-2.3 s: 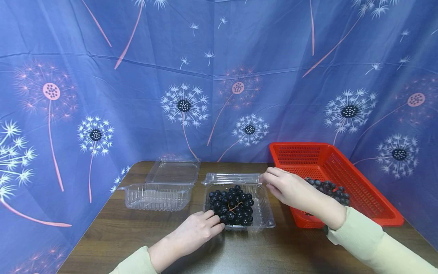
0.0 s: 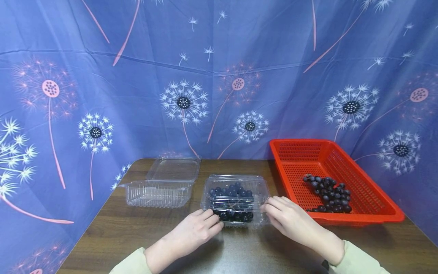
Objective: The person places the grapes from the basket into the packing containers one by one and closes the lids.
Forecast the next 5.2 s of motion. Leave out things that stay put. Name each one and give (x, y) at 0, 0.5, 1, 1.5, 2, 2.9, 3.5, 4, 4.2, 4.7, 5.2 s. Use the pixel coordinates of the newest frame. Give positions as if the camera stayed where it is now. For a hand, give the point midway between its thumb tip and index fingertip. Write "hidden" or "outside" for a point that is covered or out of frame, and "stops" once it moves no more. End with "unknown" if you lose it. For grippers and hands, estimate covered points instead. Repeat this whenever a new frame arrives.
left hand: (222, 228) (218, 222) (212, 219) stops
right hand: (268, 214) (269, 218) (270, 221) (271, 225) (268, 226) (270, 221) (269, 222) (271, 218) (276, 215) stops

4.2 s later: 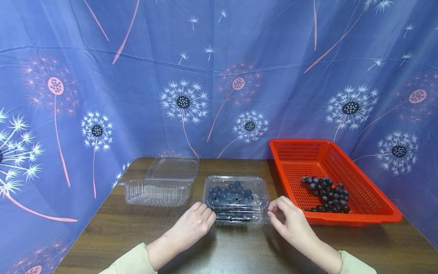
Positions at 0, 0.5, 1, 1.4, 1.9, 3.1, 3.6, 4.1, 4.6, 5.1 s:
left hand: (212, 218) (213, 218) (213, 219) (213, 219) (212, 220) (204, 220) (207, 217) (211, 217) stops

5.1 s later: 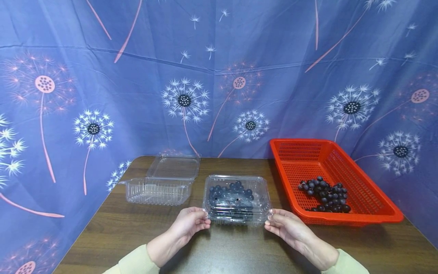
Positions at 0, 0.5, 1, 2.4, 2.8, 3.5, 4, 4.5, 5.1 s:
clear plastic clamshell container with grapes: (237, 199) (237, 199) (237, 199) (237, 199) (237, 198) (237, 195) (237, 194) (237, 189) (238, 187)
left hand: (211, 216) (211, 216) (211, 216) (218, 216) (219, 212) (218, 208) (219, 205) (221, 199) (224, 199)
right hand: (274, 216) (274, 216) (276, 215) (278, 213) (277, 212) (277, 209) (277, 213) (278, 220) (287, 212)

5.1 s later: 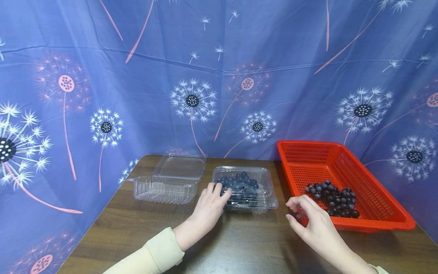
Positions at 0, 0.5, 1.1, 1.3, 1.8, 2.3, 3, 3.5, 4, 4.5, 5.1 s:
clear plastic clamshell container with grapes: (244, 188) (245, 186) (245, 181) (245, 178) (246, 173) (247, 169) (248, 166) stops
left hand: (230, 199) (232, 194) (235, 186) (236, 184) (238, 178) (239, 173) (241, 168) (241, 169) (239, 171) (222, 171) (181, 168)
right hand: (293, 214) (306, 211) (310, 216) stops

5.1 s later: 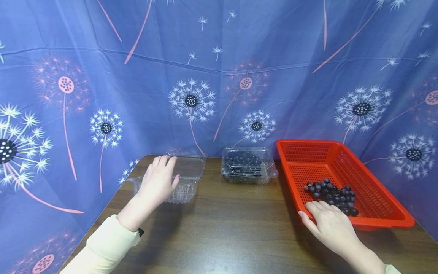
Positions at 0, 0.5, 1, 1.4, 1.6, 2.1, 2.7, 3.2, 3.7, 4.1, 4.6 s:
empty clear plastic clamshell container: (170, 181) (170, 181) (169, 184) (168, 185) (168, 185) (170, 184) (171, 181) (174, 176) (182, 172) (194, 170) (211, 171)
left hand: (179, 167) (157, 166) (174, 190) (177, 206) (177, 206) (179, 209) (180, 211) (182, 207) (193, 205) (208, 205) (227, 206)

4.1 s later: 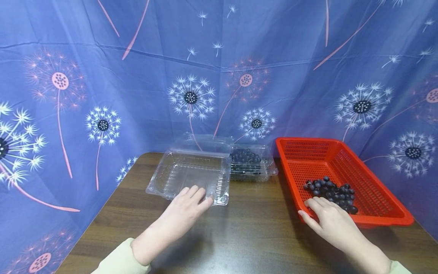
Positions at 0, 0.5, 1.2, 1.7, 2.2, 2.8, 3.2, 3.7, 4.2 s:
empty clear plastic clamshell container: (194, 168) (211, 169) (233, 179) (241, 182) (244, 184) (247, 186) (247, 189) (247, 191) (246, 193)
left hand: (208, 204) (227, 206) (252, 216) (261, 225) (266, 230) (271, 234) (273, 237) (273, 239) (267, 239)
right hand: (307, 211) (311, 212) (311, 212) (313, 202) (325, 181) (320, 173) (318, 179) (319, 185) (320, 191)

